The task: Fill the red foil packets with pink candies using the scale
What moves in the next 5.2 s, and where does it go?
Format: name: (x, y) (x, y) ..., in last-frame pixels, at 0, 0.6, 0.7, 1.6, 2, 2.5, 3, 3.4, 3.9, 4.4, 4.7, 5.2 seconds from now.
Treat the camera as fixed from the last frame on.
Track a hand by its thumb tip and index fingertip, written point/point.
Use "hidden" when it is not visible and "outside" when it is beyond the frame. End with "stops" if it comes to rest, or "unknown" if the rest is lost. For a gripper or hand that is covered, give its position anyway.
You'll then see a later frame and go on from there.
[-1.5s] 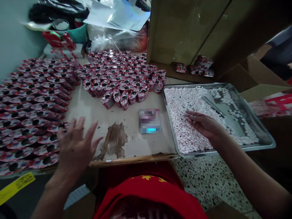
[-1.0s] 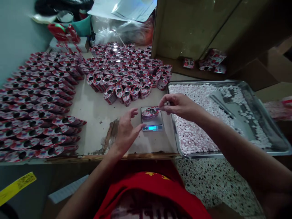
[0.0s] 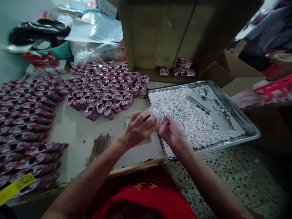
red foil packet: (155, 114) (133, 124) (133, 124) (131, 126) (131, 126) (142, 120) (160, 116) (143, 116) (133, 124) stops
handful of pink candies: hidden hidden hidden hidden hidden hidden hidden (159, 123) (156, 124) (148, 117) (140, 118) (166, 115)
left hand: (152, 124)/(159, 123) (136, 127)/(130, 119) (133, 129)/(127, 119) (107, 149)/(107, 146) (117, 136)/(113, 128) (142, 123)/(144, 118) (156, 124)/(162, 122) (145, 119)/(142, 113) (128, 130)/(119, 119) (101, 133)/(93, 124) (105, 133)/(100, 124) (121, 136)/(118, 126)
right hand: (162, 114)/(160, 114) (161, 117)/(160, 113) (156, 124)/(154, 120) (139, 162)/(139, 164) (140, 128)/(142, 129) (161, 117)/(158, 116) (162, 117)/(160, 111) (160, 118)/(158, 113) (152, 116)/(151, 116) (145, 111)/(142, 109) (137, 113)/(139, 112) (128, 127)/(127, 121)

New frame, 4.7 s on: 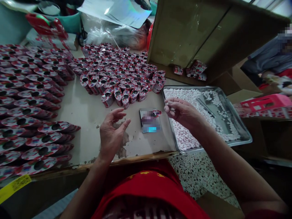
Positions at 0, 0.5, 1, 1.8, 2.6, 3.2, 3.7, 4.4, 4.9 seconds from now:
red foil packet: (151, 116) (151, 116) (151, 116) (151, 116) (78, 106) (66, 113) (64, 115) (62, 118) (62, 118)
red foil packet: (107, 97) (107, 97) (107, 97) (107, 97) (107, 97) (107, 100) (126, 110) (152, 116) (152, 116)
handful of pink candies: (169, 109) (187, 111) (198, 112) hidden hidden hidden hidden hidden hidden
left hand: (130, 119)/(123, 110) (142, 125)/(139, 114) (135, 120)/(131, 111) (146, 124)/(140, 110) (88, 110)/(87, 102) (79, 124)/(84, 114) (71, 122)/(79, 114) (118, 130)/(122, 126) (139, 122)/(139, 116)
right hand: (168, 104)/(167, 104) (151, 117)/(150, 111) (194, 106)/(200, 108) (155, 111)/(156, 113) (159, 105)/(156, 101) (108, 96)/(110, 98) (130, 107)/(133, 112) (180, 126)/(178, 120) (182, 120)/(180, 119)

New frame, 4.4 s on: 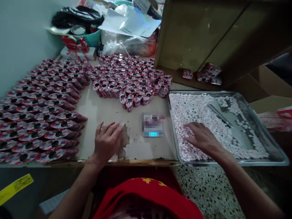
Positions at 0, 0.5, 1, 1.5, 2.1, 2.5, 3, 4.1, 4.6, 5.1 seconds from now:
red foil packet: (154, 120) (154, 120) (166, 117) (193, 113) (153, 118) stops
handful of pink candies: hidden hidden hidden hidden (196, 124) (190, 125) (166, 117) (180, 111) (189, 122) (168, 114)
left hand: (119, 132)/(123, 129) (138, 125)/(138, 120) (163, 118)/(166, 114) (187, 119)/(196, 119) (156, 122)/(152, 114) (135, 123)/(131, 114) (125, 126)/(119, 114) (136, 128)/(133, 115) (141, 124)/(137, 111) (146, 127)/(145, 111)
right hand: (185, 134)/(183, 127) (187, 127)/(186, 126) (191, 117)/(187, 117) (189, 114)/(187, 118) (195, 118)/(196, 117) (189, 120)/(188, 118) (161, 110)/(161, 112) (175, 107)/(179, 106) (185, 114)/(185, 115) (164, 114)/(161, 115)

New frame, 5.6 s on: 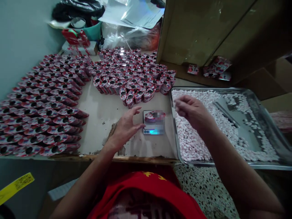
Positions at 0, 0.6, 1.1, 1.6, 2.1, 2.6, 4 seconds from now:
red foil packet: (154, 117) (155, 116) (130, 109) (75, 107) stops
red foil packet: (130, 100) (130, 100) (130, 100) (130, 100) (128, 98) (150, 117) (156, 118)
left hand: (144, 124)/(141, 108) (150, 122)/(150, 106) (135, 110)/(136, 106) (84, 106)/(86, 104) (88, 139)/(94, 132) (112, 137)/(118, 132) (123, 108)/(124, 103)
right hand: (175, 103)/(176, 103) (195, 99)/(198, 102) (193, 105)/(197, 105) unknown

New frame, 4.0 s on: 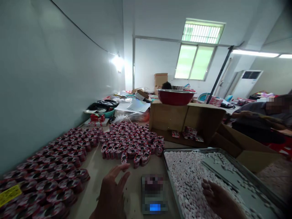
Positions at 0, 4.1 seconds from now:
right hand: (205, 181)/(208, 183) (195, 164)/(201, 166)

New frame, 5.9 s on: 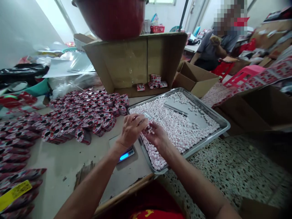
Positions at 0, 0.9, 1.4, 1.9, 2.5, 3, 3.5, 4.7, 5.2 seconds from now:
red foil packet: (146, 119) (116, 145) stops
left hand: (143, 125)/(148, 123) (118, 150)/(112, 142) (72, 164)/(67, 158) (68, 167)/(63, 160) (83, 165)/(81, 157) (93, 157)/(91, 151) (98, 156)/(96, 148) (98, 160)/(98, 152) (101, 160)/(98, 151)

